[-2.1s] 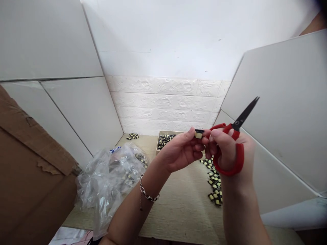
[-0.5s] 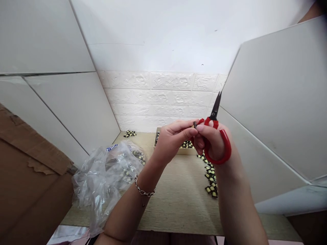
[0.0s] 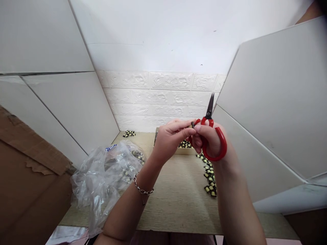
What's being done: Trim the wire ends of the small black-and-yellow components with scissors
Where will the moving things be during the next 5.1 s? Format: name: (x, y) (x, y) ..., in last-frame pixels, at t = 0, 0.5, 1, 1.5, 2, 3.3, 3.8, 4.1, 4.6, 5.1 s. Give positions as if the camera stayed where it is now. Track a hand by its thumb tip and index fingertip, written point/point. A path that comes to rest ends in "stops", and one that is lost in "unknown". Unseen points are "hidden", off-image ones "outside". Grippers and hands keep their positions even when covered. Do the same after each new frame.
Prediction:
red-handled scissors: (207, 125) (209, 124) (209, 123) (209, 124) (210, 124) (220, 126) (235, 122) (235, 121) (239, 119) (240, 120)
left hand: (195, 130)/(198, 121) (196, 130)/(198, 120) (196, 132)/(198, 120) (197, 133)/(200, 121) (199, 134)/(204, 124) (186, 120)/(199, 134) (176, 133)/(176, 131) (187, 140)/(189, 136) (200, 156)/(198, 157) (201, 159)/(197, 158)
right hand: (194, 126)/(201, 143) (194, 125)/(199, 139) (195, 124)/(201, 139) (196, 125)/(202, 140) (197, 124)/(205, 140) (203, 127)/(209, 142) (217, 118)/(222, 135) (219, 119)/(222, 134) (223, 119)/(226, 134) (226, 120)/(228, 135)

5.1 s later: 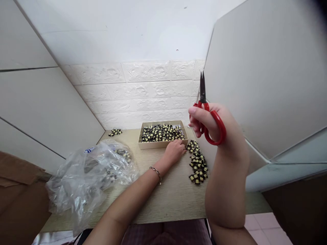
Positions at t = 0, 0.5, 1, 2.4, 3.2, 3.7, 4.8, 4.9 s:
red-handled scissors: (203, 108) (200, 112) (203, 109) (172, 118) (176, 104) (175, 105) (178, 103) (178, 103)
left hand: (187, 150)/(183, 150) (190, 150)/(183, 150) (183, 144)/(180, 147) (151, 111)/(162, 123) (158, 119)/(162, 110) (158, 122)/(160, 109) (163, 126)/(163, 110) (163, 125)/(165, 110)
right hand: (189, 109)/(195, 125) (185, 112)/(193, 128) (187, 110)/(193, 125) (158, 123)/(156, 114) (161, 114)/(168, 114) (160, 115)/(166, 114) (163, 114)/(169, 112) (165, 115)/(170, 113)

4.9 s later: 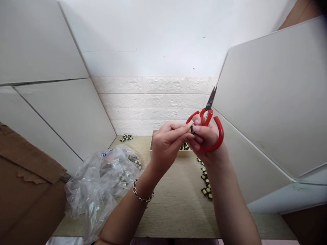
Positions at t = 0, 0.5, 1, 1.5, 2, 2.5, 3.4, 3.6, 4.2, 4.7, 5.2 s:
red-handled scissors: (206, 117) (205, 117) (205, 119) (201, 127) (198, 123) (187, 124) (207, 120) (205, 121) (202, 123) (202, 125) (200, 145)
small black-and-yellow component: (191, 129) (190, 128) (180, 128) (184, 130) (186, 126) (180, 126) (177, 128) (177, 128) (175, 126) stops
left hand: (189, 136)/(195, 123) (188, 133)/(191, 124) (177, 123)/(186, 128) (180, 126)/(189, 131) (174, 120)/(187, 128) (181, 131)/(182, 120) (171, 124)/(181, 124) (171, 124)/(182, 126) (170, 122)/(179, 123) (168, 120)/(178, 123) (176, 131)/(180, 122)
right hand: (192, 126)/(197, 125) (191, 126)/(197, 125) (191, 125)/(191, 122) (183, 140)/(184, 122) (183, 129)/(183, 122) (184, 119)/(188, 140) (207, 115)/(190, 124) (205, 118)/(188, 127) (202, 119)/(184, 129) (202, 122)/(181, 130) (210, 146)/(198, 157)

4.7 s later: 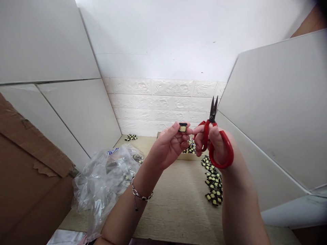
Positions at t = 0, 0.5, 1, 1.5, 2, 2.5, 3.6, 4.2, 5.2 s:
red-handled scissors: (212, 129) (209, 149) (204, 150) (204, 150) (203, 150) (202, 150) (200, 149) (208, 158) (222, 151)
left hand: (178, 122)/(188, 125) (185, 133)/(189, 124) (183, 133)/(187, 125) (182, 134)/(188, 127) (181, 134)/(188, 128) (180, 134)/(187, 129) (179, 134)/(184, 130) (180, 132)/(180, 128) (184, 127)/(186, 124)
right hand: (213, 126)/(190, 133) (220, 150)/(206, 161) (208, 155)/(200, 162) (208, 155)/(200, 163) (209, 157)/(198, 162) (204, 160)/(196, 160) (193, 160)/(195, 160) (218, 188)/(203, 169) (207, 158)/(225, 166)

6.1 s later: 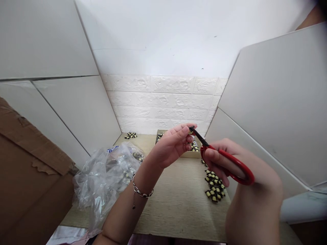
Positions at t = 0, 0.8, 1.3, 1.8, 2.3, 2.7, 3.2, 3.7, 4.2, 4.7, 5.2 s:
small black-and-yellow component: (192, 129) (192, 131) (193, 136) (193, 136) (181, 126) (183, 127) (185, 128) (185, 129) (185, 129) (185, 129) (182, 127)
left hand: (189, 127)/(195, 127) (192, 129)/(196, 128) (195, 142)/(197, 137) (189, 143)/(192, 137) (184, 129)/(184, 122) (184, 131)/(186, 124) (184, 131)/(188, 124) (185, 131)/(188, 125) (185, 131)/(188, 125) (185, 131)/(189, 125) (184, 130)/(186, 123)
right hand: (202, 158)/(214, 169) (203, 154)/(220, 171) (202, 162)/(218, 171) (215, 166)/(214, 171) (197, 157)/(220, 159) (198, 154)/(223, 160) (196, 156)/(221, 161) (195, 156)/(218, 162) (194, 155)/(217, 163) stops

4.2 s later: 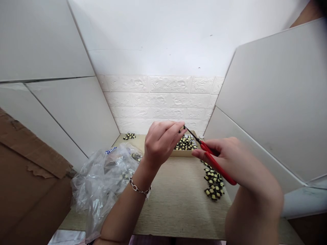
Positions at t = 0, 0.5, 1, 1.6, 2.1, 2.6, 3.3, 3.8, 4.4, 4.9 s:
right hand: (192, 155)/(214, 162) (193, 154)/(214, 161) (192, 153)/(212, 161) (193, 155)/(211, 165) (193, 153)/(212, 162) (192, 152)/(214, 161) (190, 152)/(211, 160) (189, 150)/(209, 157) (187, 151)/(206, 159) (190, 153)/(208, 163)

